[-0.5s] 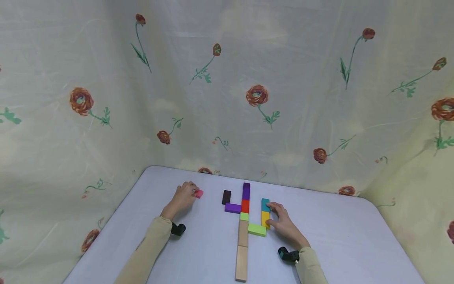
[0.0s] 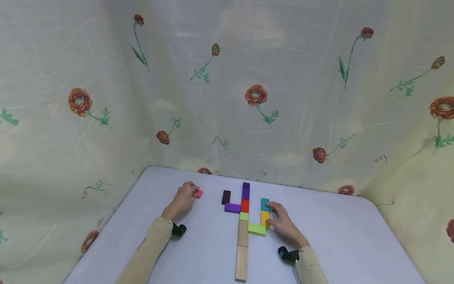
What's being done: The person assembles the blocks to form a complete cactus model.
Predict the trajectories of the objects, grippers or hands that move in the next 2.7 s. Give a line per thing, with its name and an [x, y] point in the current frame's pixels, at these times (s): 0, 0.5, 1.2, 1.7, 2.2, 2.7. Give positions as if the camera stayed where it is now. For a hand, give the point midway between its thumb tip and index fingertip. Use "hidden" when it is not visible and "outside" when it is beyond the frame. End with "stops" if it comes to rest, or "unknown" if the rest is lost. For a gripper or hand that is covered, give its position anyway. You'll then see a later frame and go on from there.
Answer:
small pink block: [199, 193] [200, 193] [209, 191] [213, 189] [219, 187] [223, 186]
left hand: [205, 189] [205, 189] [214, 187] [218, 185] [223, 183] [227, 182]

